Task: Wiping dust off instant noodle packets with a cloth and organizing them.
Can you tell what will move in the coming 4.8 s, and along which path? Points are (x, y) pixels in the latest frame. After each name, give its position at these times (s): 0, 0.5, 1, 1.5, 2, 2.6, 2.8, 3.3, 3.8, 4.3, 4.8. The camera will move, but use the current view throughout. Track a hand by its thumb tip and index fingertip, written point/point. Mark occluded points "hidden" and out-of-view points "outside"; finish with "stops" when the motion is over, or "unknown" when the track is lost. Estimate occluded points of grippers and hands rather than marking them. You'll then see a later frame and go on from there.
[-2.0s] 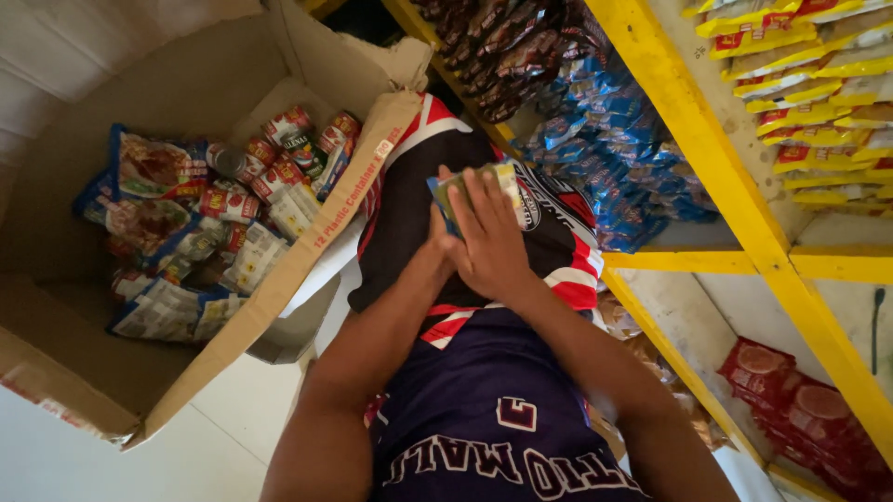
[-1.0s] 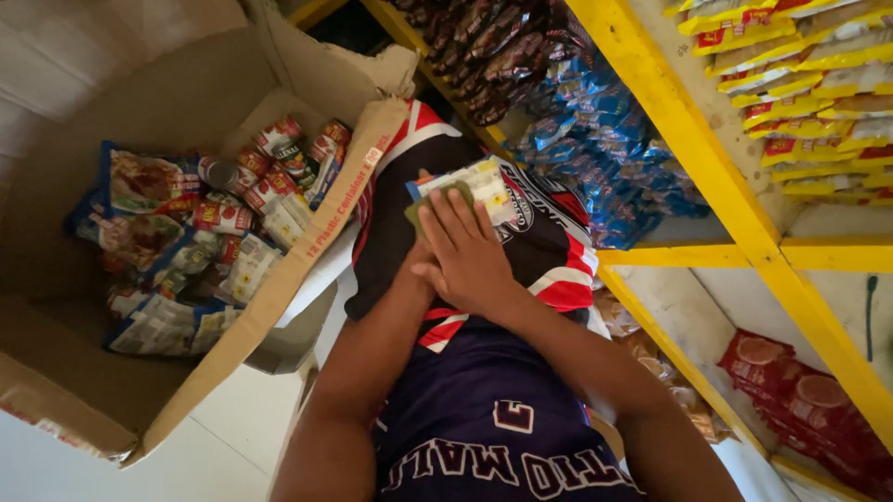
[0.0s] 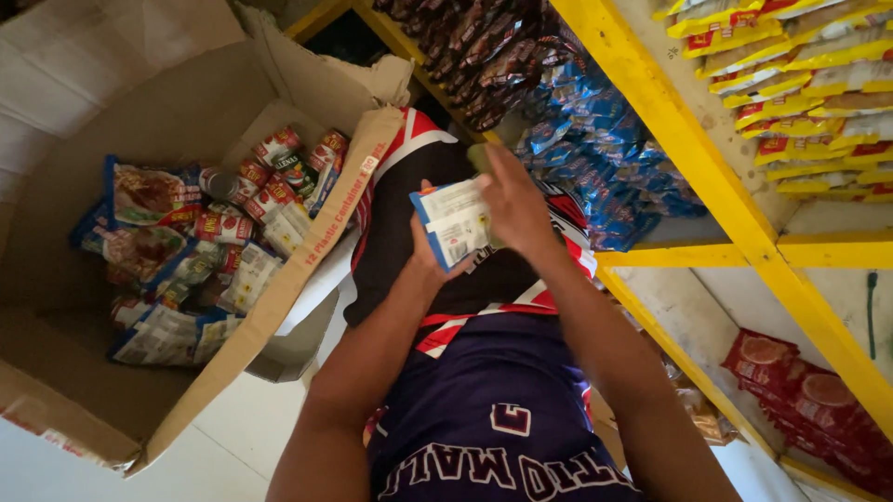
blue instant noodle packet: (458, 220) (457, 214) (478, 231) (515, 185) (476, 222) (472, 216) (473, 213) (463, 206) (479, 205) (465, 202) (461, 227)
olive green cloth: (481, 165) (519, 253) (539, 255) (547, 233) (564, 193) (469, 229) (461, 224) (457, 233) (431, 202) (442, 204) (503, 186)
left hand: (422, 187)/(474, 188) (409, 180)/(468, 176) (436, 186)/(493, 195) (448, 192)/(465, 180) (433, 180)/(500, 194) (422, 179)/(487, 190) (424, 178)/(483, 193) (410, 175)/(467, 183) (412, 203)/(432, 176) (414, 171)/(470, 164) (418, 175)/(493, 189)
right hand: (481, 184)/(488, 147) (531, 221)/(525, 202) (522, 215)/(516, 199) (540, 210)/(553, 193) (572, 180)/(580, 154) (462, 266)/(468, 217) (453, 267)/(457, 216) (435, 296)/(446, 233) (411, 247)/(423, 185) (426, 247)/(449, 185) (498, 178)/(500, 145)

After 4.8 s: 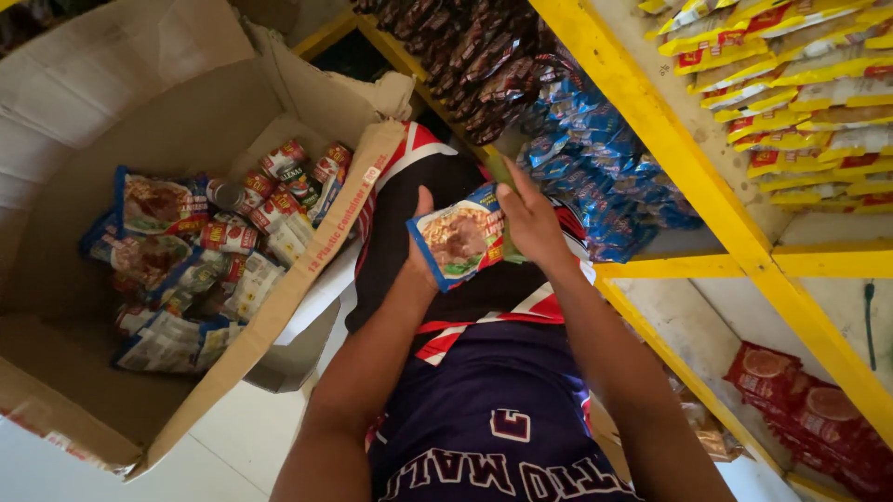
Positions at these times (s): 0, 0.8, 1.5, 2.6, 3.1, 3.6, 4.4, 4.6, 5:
blue instant noodle packet: (463, 236) (465, 244) (471, 243) (480, 243) (469, 223) (467, 222) (478, 234) (470, 245) (470, 248)
olive green cloth: (504, 195) (486, 212) (497, 201) (461, 214) (452, 233) (457, 237) (552, 216) (491, 221) (493, 212)
left hand: (421, 186)/(494, 198) (423, 195)/(482, 207) (423, 197)/(487, 211) (443, 228)/(464, 210) (417, 200)/(466, 206) (429, 203)/(464, 204) (448, 199)/(500, 208) (450, 206)/(492, 213) (453, 204)/(492, 215)
right hand: (499, 188)/(501, 156) (477, 250)/(485, 208) (495, 231)/(504, 188) (456, 252)/(458, 211) (460, 264)/(462, 228) (474, 256)/(475, 224) (585, 213)/(572, 189) (505, 249)/(504, 218) (493, 247)/(503, 207)

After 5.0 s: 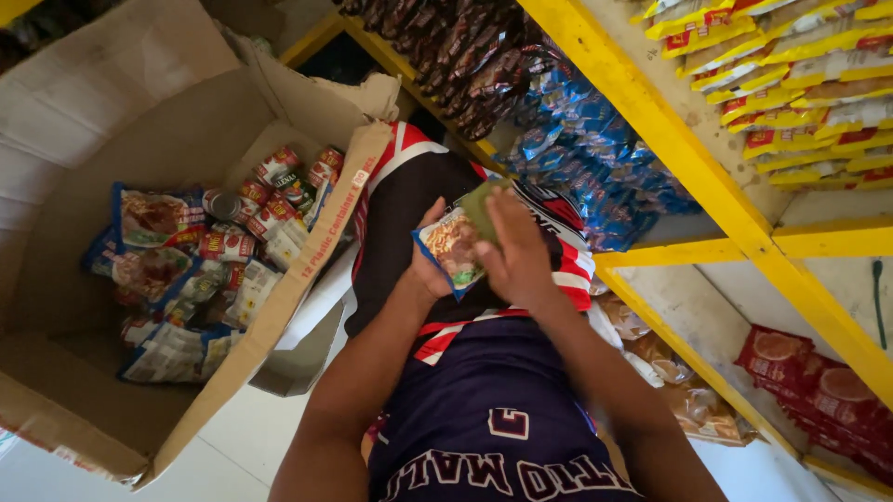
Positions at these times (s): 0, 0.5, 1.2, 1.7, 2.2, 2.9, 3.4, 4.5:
blue instant noodle packet: (460, 244) (461, 242) (466, 244) (455, 243) (466, 239) (498, 219) (472, 214) (457, 215)
olive green cloth: (480, 206) (479, 183) (469, 187) (465, 188) (531, 230) (564, 219) (469, 249) (449, 231)
left hand: (441, 200)/(480, 209) (439, 202)/(475, 211) (448, 209)/(480, 208) (437, 205)/(469, 204) (444, 202)/(490, 212) (437, 200)/(478, 193) (433, 198)/(478, 198) (415, 194)/(455, 185)
right hand: (481, 242)/(490, 200) (483, 220)/(486, 182) (477, 214)/(474, 184) (476, 218)/(473, 185) (548, 206)/(531, 202) (555, 212)/(557, 189) (477, 260)/(478, 233) (446, 267)/(453, 221)

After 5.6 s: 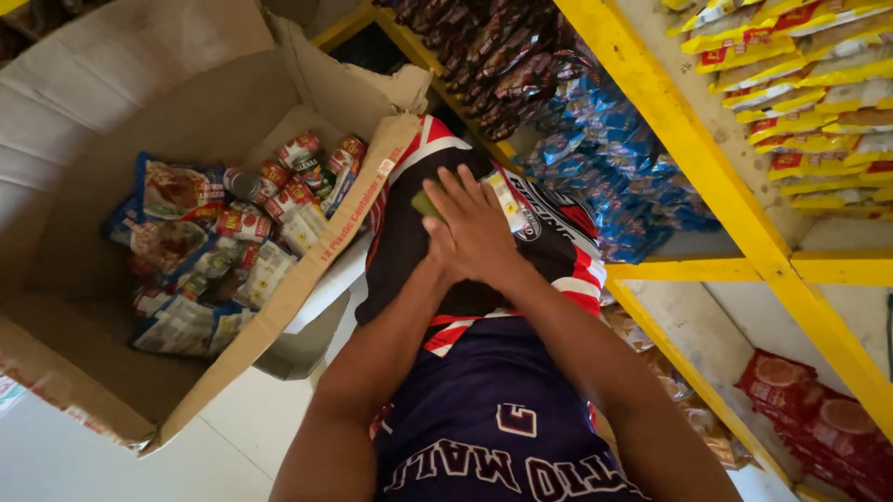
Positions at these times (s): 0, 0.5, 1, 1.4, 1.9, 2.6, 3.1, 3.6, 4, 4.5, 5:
blue instant noodle packet: (491, 209) (472, 208) (472, 226) (459, 234) (464, 223) (459, 228) (463, 228) (462, 228) (470, 231) (476, 239) (470, 251)
olive green cloth: (434, 204) (449, 264) (573, 210) (472, 199) (499, 193) (493, 199) (514, 199) (496, 197) (539, 209) (471, 219) (472, 210)
left hand: (462, 213)/(471, 187) (430, 187)/(471, 185) (437, 184)/(489, 189) (437, 184)/(485, 189) (425, 190)/(475, 186) (433, 203)/(466, 191) (434, 213)/(463, 197) (424, 209)/(467, 199) (453, 201)/(488, 193) (471, 208)/(497, 212) (464, 215)/(495, 216)
right hand: (430, 225)/(430, 183) (461, 285)/(454, 244) (588, 207)/(597, 169) (470, 229)/(483, 188) (499, 205)/(506, 175) (495, 227)/(495, 198) (519, 215)/(516, 193) (513, 216)/(507, 200) (564, 200)/(555, 186) (474, 253)/(466, 231) (482, 244)/(479, 219)

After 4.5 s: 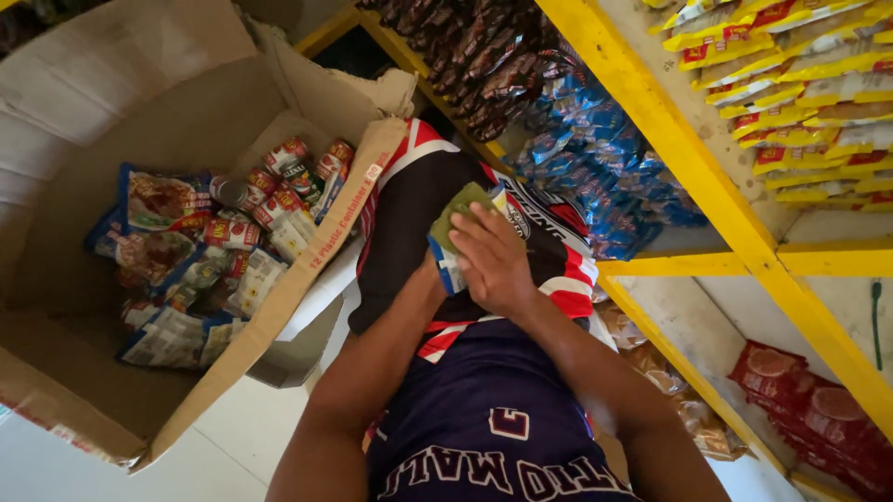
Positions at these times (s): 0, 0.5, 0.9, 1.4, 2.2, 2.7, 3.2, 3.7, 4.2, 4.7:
blue instant noodle packet: (467, 237) (462, 250) (473, 237) (493, 217) (499, 247) (485, 257) (515, 238) (480, 237) (476, 239) (466, 242)
olive green cloth: (459, 218) (460, 208) (515, 219) (521, 268) (570, 211) (497, 202) (451, 245) (580, 200) (458, 228) (485, 245)
left hand: (461, 207)/(487, 210) (455, 214)/(486, 214) (458, 210)/(482, 200) (477, 206)/(463, 186) (480, 213)/(516, 215) (474, 226)/(499, 232) (478, 236)/(499, 234) (458, 213)/(503, 208) (470, 233)/(496, 226) (440, 214)/(481, 220)
right hand: (463, 252)/(455, 230) (471, 243)/(467, 218) (544, 198)/(524, 192) (502, 264)/(539, 224) (553, 216)/(582, 195) (509, 223)/(509, 201) (456, 272)/(458, 248) (600, 193)/(594, 188) (468, 254)/(467, 223) (483, 281)/(485, 245)

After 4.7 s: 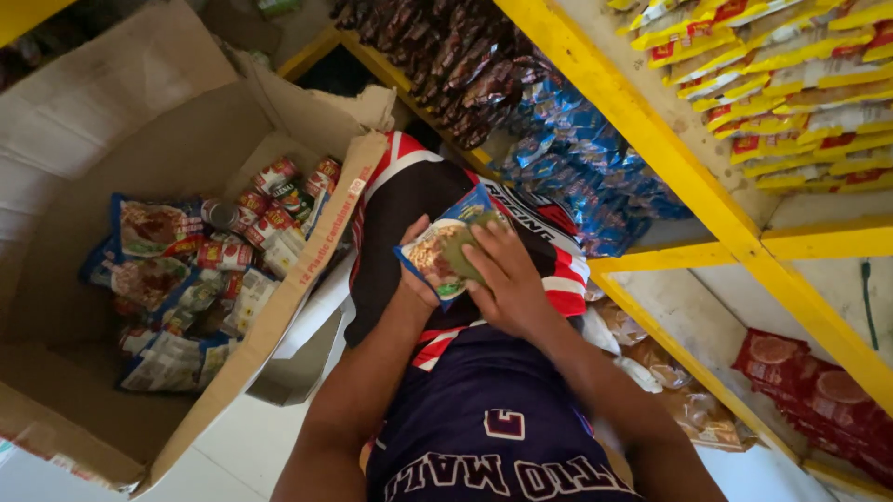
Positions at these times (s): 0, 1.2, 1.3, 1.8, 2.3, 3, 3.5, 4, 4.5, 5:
blue instant noodle packet: (452, 244) (456, 261) (452, 259) (458, 241) (458, 224) (487, 229) (476, 212) (472, 221) (476, 217) (466, 223)
olive green cloth: (469, 245) (479, 213) (477, 211) (485, 226) (451, 254) (430, 237) (454, 242) (483, 222) (472, 252) (517, 208)
left hand: (424, 218)/(465, 221) (435, 229)/(477, 235) (429, 226)/(472, 228) (422, 206)/(475, 211) (413, 200)/(471, 207) (441, 217)/(463, 211) (471, 226)/(467, 189) (432, 187)/(493, 190) (442, 200)/(477, 203) (440, 204)/(476, 192)
right hand: (470, 281)/(468, 245) (491, 242)/(486, 205) (491, 242)/(484, 205) (490, 244)/(493, 210) (453, 287)/(446, 256) (439, 267)/(427, 231) (452, 282)/(444, 242) (486, 253)/(487, 219) (474, 289)/(467, 262) (524, 247)/(522, 211)

